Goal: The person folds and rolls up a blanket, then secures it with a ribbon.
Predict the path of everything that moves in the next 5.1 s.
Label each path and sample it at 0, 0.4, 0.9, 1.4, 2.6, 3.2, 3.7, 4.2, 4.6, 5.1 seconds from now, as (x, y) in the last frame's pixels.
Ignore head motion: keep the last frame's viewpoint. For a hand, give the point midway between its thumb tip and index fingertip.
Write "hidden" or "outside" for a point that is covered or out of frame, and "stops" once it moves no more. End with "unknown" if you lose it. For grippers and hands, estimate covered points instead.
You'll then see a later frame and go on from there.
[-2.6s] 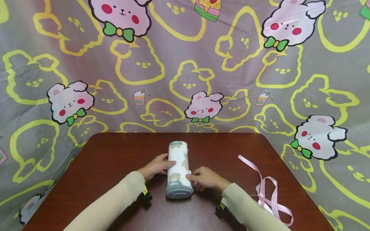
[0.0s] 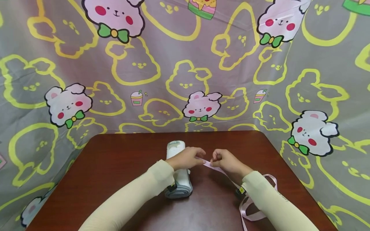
pink satin ribbon: (250, 200) (247, 200) (236, 188) (228, 174) (212, 164) (206, 162) (209, 162) (205, 162) (189, 155) (177, 152)
left hand: (205, 159) (196, 155) (177, 143) (151, 139) (91, 159) (122, 160) (164, 159) (153, 157) (129, 143) (106, 140)
right hand: (213, 163) (205, 163) (208, 163) (209, 163) (225, 164) (225, 162) (225, 161) (227, 163) (232, 162) (241, 161)

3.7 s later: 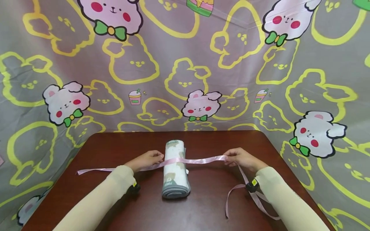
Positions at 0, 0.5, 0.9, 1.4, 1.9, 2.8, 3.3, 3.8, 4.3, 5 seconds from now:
pink satin ribbon: (207, 160) (204, 161) (187, 154) (175, 150) (175, 141) (176, 135) (176, 140) (185, 146) stops
left hand: (162, 158) (150, 156) (126, 141) (103, 138) (94, 137) (99, 136) (104, 138) (111, 138) (127, 142) (138, 150)
right hand: (224, 160) (226, 162) (231, 161) (240, 160) (257, 144) (255, 135) (249, 138) (249, 141) (236, 137) (226, 147)

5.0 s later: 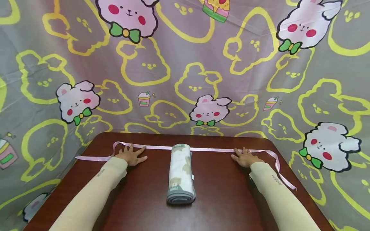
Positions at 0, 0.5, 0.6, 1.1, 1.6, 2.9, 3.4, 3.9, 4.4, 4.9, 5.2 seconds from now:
pink satin ribbon: (192, 150) (192, 151) (192, 152) (192, 156) (193, 159) (192, 165) (193, 167) (193, 170) stops
left hand: (145, 153) (144, 157) (145, 157) (144, 162) (141, 167) (137, 174) (137, 177) (135, 180) (135, 179) (131, 168) (125, 165)
right hand: (234, 153) (233, 155) (234, 156) (236, 160) (236, 164) (238, 172) (239, 175) (240, 177) (241, 178) (255, 162) (264, 168)

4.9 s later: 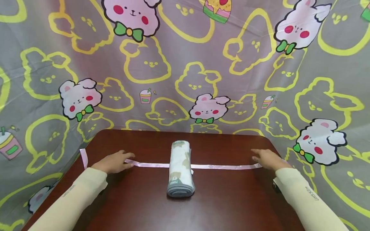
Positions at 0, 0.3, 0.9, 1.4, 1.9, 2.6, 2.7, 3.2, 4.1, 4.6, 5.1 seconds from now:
left hand: (133, 163) (127, 160) (123, 165) (124, 160) (125, 160) (124, 153) (124, 152) (118, 152) (104, 144) (102, 140) (106, 140)
right hand: (252, 157) (260, 164) (262, 165) (265, 166) (260, 167) (261, 164) (260, 161) (258, 144) (239, 120) (218, 107) (188, 99)

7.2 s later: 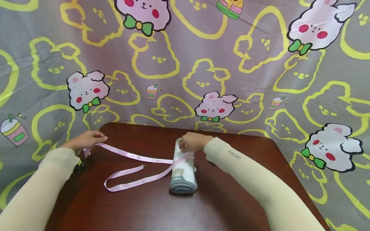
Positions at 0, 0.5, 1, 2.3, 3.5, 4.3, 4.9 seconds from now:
rolled white patterned blanket: (183, 166) (183, 166) (183, 166) (189, 166) (188, 161) stops
pink satin ribbon: (172, 164) (173, 162) (174, 162) (176, 162) (182, 157) stops
left hand: (106, 140) (108, 139) (106, 134) (135, 103) (207, 147) (166, 162) (171, 164)
right hand: (179, 153) (182, 159) (178, 157) (195, 161) (204, 159) (199, 168) (204, 170)

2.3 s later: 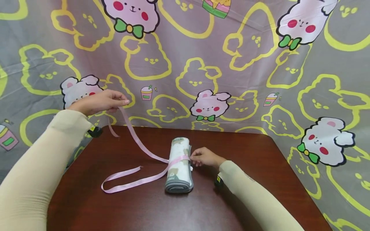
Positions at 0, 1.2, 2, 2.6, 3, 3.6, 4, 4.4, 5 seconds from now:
pink satin ribbon: (171, 162) (175, 156) (178, 159) (179, 157) (178, 159) (179, 158) (180, 157) (184, 161) (182, 161)
left hand: (128, 105) (201, 146) (162, 162) (167, 164) (165, 162) (160, 159) (151, 158) (152, 161) (170, 165)
right hand: (191, 160) (200, 159) (195, 167) (200, 169) (213, 174) (238, 181) (253, 185) (261, 186) (219, 167)

